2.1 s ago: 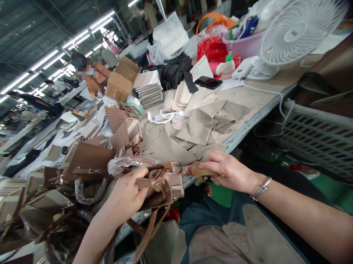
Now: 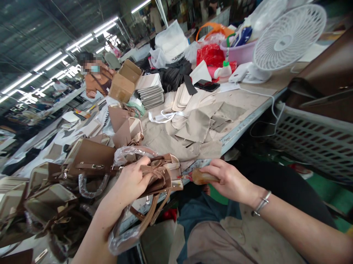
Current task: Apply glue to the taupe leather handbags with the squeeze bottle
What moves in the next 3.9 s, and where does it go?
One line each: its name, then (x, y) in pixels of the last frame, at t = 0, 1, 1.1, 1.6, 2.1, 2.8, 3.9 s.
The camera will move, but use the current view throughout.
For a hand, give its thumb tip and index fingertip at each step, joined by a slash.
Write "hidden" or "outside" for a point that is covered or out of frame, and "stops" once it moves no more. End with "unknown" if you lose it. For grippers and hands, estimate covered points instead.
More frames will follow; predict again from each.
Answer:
taupe leather handbag: (160, 175) (161, 178) (161, 178) (160, 179) (117, 173) (138, 175) (160, 176)
amber glue squeeze bottle: (202, 176) (203, 177) (203, 173) (203, 174) (226, 140) (213, 122) (220, 121)
left hand: (148, 171)/(149, 171) (148, 174)/(150, 174) (148, 175)/(150, 175) (146, 176)/(148, 177) (93, 182)/(94, 173) (131, 195)/(124, 187) (156, 191)/(159, 180)
right hand: (210, 177)/(199, 172) (208, 175)/(200, 172) (209, 172)/(200, 169) (207, 174)/(201, 168) (231, 141)/(225, 136) (219, 119)/(219, 116) (157, 212)/(157, 202)

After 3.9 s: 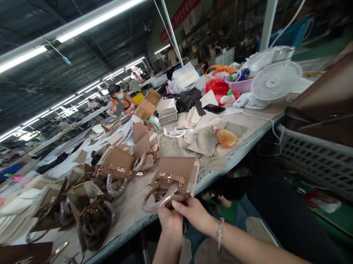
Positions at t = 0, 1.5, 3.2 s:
taupe leather handbag: (174, 180) (177, 193) (166, 196)
left hand: (169, 194)/(172, 185) (186, 218)/(195, 221) (169, 213)/(170, 208)
right hand: (173, 205)/(171, 200) (189, 194)/(190, 194) unknown

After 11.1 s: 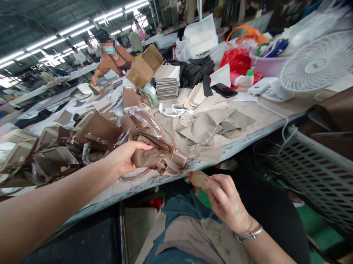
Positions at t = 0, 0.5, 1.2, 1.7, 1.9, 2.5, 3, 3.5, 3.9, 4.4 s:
taupe leather handbag: (156, 153) (160, 147) (163, 146) (165, 144) (167, 144) (169, 141) (171, 141) stops
amber glue squeeze bottle: (201, 180) (202, 182) (206, 175) (208, 173) (210, 173) (212, 171) (210, 169) (213, 160) (208, 166) (222, 150)
left hand: (153, 151)/(157, 146) (158, 143)/(162, 138) (160, 141)/(164, 135) (163, 137)/(165, 134) (166, 136)/(167, 133) (168, 135)/(169, 132) (169, 133)/(169, 130) stops
right hand: (210, 190)/(205, 183) (212, 193)/(204, 187) (215, 184)/(210, 178) (216, 180)/(212, 173) (217, 180)/(214, 173) (220, 177)/(218, 170) (217, 179)/(212, 174) (223, 172)/(218, 167) (218, 175)/(212, 170) (230, 160)/(229, 155)

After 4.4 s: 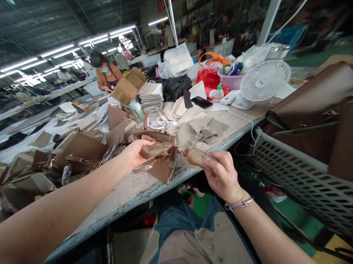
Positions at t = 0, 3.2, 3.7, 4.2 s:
amber glue squeeze bottle: (197, 158) (197, 169) (196, 172) (192, 180)
right hand: (206, 166)/(201, 161) (201, 168)/(200, 164) (200, 170)/(199, 165) (197, 176)/(195, 172)

